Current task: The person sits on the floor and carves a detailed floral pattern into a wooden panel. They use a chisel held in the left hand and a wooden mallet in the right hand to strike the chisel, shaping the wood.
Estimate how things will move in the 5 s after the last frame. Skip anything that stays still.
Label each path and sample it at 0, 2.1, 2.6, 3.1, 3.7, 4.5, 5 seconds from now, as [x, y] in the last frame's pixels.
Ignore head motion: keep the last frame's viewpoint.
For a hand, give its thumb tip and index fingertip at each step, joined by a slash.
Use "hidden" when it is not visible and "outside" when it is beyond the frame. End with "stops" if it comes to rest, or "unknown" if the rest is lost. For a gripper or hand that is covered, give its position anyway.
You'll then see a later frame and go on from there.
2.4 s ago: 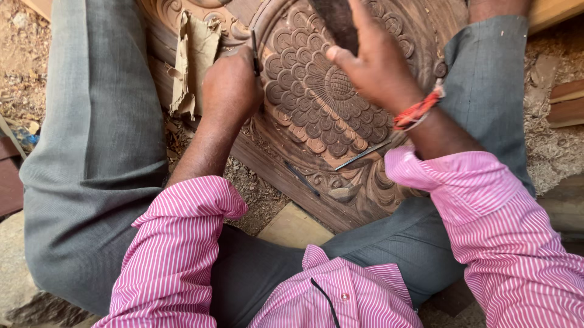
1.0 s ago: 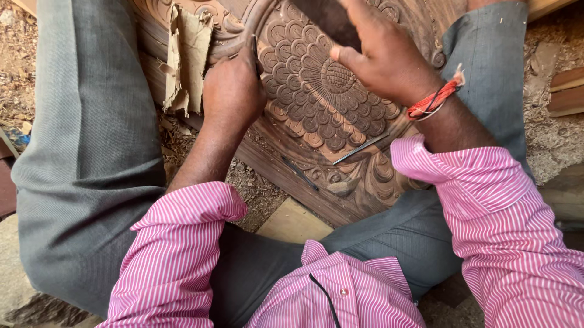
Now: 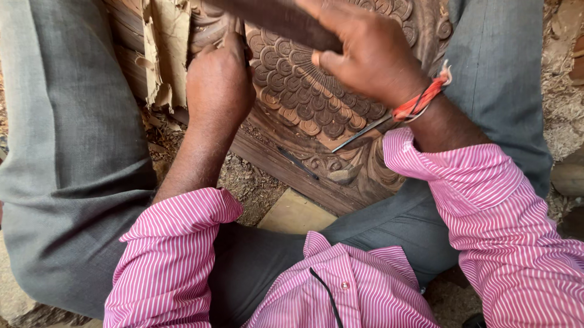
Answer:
dark wooden mallet: [278, 18] [279, 21] [284, 8] [316, 42] [349, 77] [330, 108] [345, 108]
dark metal chisel: [245, 46] [244, 58] [244, 63] [242, 61] [189, 52] [251, 122] [249, 124]
left hand: [247, 61]/[234, 51] [240, 68]/[229, 49] [247, 73]/[231, 58] [249, 73]/[230, 54] [194, 63]/[185, 57] [299, 122]/[298, 118] [297, 124]/[298, 123]
right hand: [316, 56]/outside [309, 52]/[294, 4] [313, 42]/[313, 10] unknown

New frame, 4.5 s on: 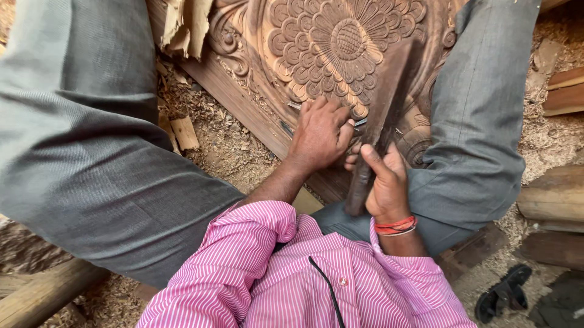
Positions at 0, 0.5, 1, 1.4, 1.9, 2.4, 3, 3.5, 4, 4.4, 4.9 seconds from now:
dark wooden mallet: [383, 123] [405, 130] [373, 130] [370, 134] [391, 143] [390, 144] [390, 136] [363, 132] [379, 140] [388, 141] [352, 136]
dark metal chisel: [297, 107] [292, 108] [291, 109] [290, 109] [291, 106] [294, 104] [290, 105] [285, 105] [287, 101] stops
left hand: [348, 125]/[344, 119] [345, 126]/[341, 124] [342, 125]/[340, 126] [340, 126]/[338, 125] [341, 131]/[336, 130] [344, 132]/[339, 130] [339, 129]/[338, 126] [335, 131]/[333, 127] [334, 129]/[333, 122] stops
right hand: [367, 148]/[366, 138] [373, 151]/[382, 143] [341, 166]/[366, 143] [340, 167]/[361, 145] [344, 169]/[366, 149] [351, 167]/[373, 147] [339, 168]/[367, 148] [331, 167]/[357, 144] [335, 169]/[357, 150] [335, 168]/[356, 150] [327, 167]/[349, 148]

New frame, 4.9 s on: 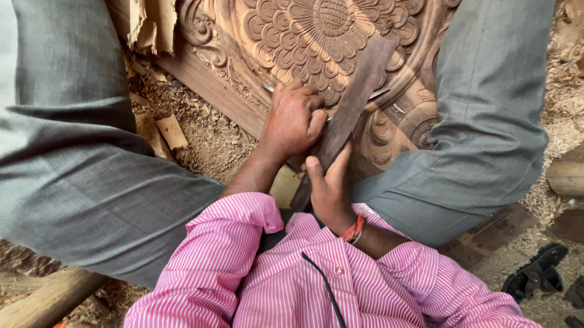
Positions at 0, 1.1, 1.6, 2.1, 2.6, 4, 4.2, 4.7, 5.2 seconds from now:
dark wooden mallet: [347, 118] [343, 118] [357, 118] [335, 122] [341, 118] [329, 126] [328, 127] [368, 119] [381, 108]
dark metal chisel: [269, 88] [267, 83] [268, 80] [266, 83] [266, 75] [261, 78] [262, 77] [274, 74] [227, 39]
left hand: [322, 111]/[322, 103] [319, 109]/[319, 102] [318, 110]/[316, 102] [316, 108]/[311, 105] [316, 111]/[311, 107] [315, 107]/[312, 102] [316, 106]/[310, 105] [330, 112]/[322, 105] [240, 48]/[232, 33]
right hand: [322, 155]/[346, 131] [315, 155]/[335, 131] [319, 156]/[332, 136] [314, 154]/[330, 135] [313, 157]/[323, 138] [309, 154]/[315, 141] [310, 154]/[316, 140] [342, 140]/[354, 120] [352, 126]/[359, 118]

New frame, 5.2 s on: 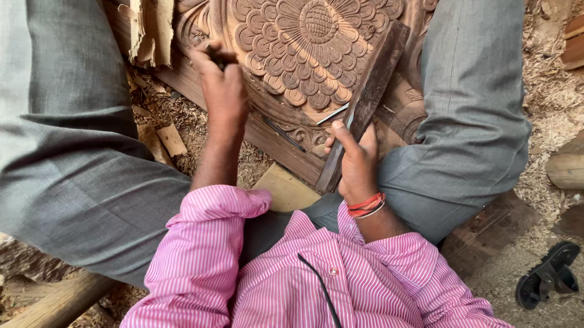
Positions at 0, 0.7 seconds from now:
dark metal chisel: [219, 57] [212, 44]
left hand: [231, 64]/[223, 51] [217, 43]/[201, 16]

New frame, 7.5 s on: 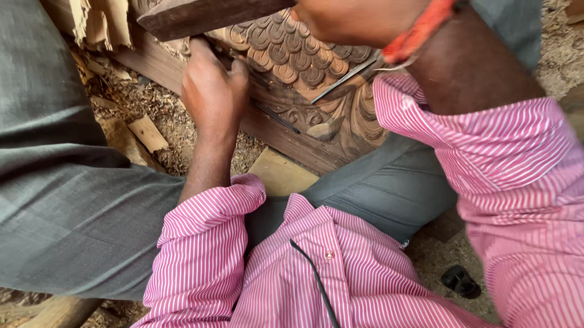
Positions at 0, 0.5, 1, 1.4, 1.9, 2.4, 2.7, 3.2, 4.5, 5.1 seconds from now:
dark wooden mallet: hidden [459, 61] [455, 68] [450, 65] [451, 67] [450, 67] [478, 73] [508, 92] [490, 88] [453, 89]
dark metal chisel: [222, 56] [276, 70] [326, 83] [362, 92] stops
shiny steel chisel: [345, 80] [345, 80] [345, 80] [345, 80] [350, 87] [360, 75] [366, 67] [378, 52] [398, 57] [398, 61]
small sandpaper scrap: [324, 130] [324, 130] [324, 130] [311, 104] [291, 64] [265, 12] [258, 11] hidden hidden hidden
left hand: [233, 57]/[217, 50] [318, 89]/[308, 79] [314, 95]/[296, 90] [330, 116]/[323, 110] [317, 101]/[310, 88] outside/[241, 9] [380, 19]/[371, 29] [369, 62]/[392, 44] [376, 66]/[391, 59] [381, 70]/[388, 67]

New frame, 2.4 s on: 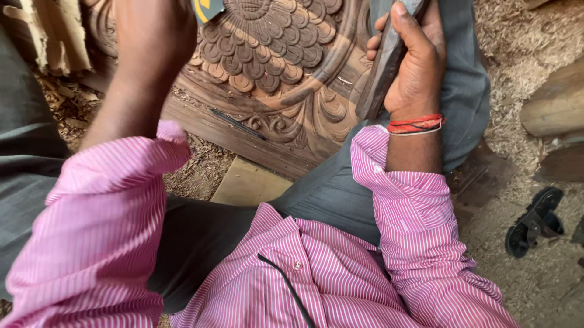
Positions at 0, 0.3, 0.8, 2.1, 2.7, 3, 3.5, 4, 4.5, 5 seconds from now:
dark wooden mallet: [389, 50] [406, 52] [432, 67] [423, 66] [392, 71] [381, 66] [410, 68] [421, 68] [368, 70] [432, 74]
shiny steel chisel: [315, 67] [319, 58] [327, 43] [348, 47] [347, 49] [352, 51] [351, 52] [349, 54] [341, 64] [350, 50]
left hand: outside/[186, 9] [314, 8]/[311, 19] [319, 53]/[338, 34] [327, 57]/[342, 49] [331, 59]/[339, 56] [331, 63]/[336, 61] [333, 62]/[342, 63] [329, 62]/[338, 64] [321, 72]/[335, 68] [334, 64]/[339, 64]
right hand: [402, 7]/outside [406, 57]/[413, 13] [412, 119]/[459, 46] [385, 82]/[450, 8] [376, 97]/[419, 25] [375, 100]/[420, 24] [385, 93]/[439, 23] [380, 97]/[437, 27] [376, 93]/[438, 17] [396, 100]/[467, 47]

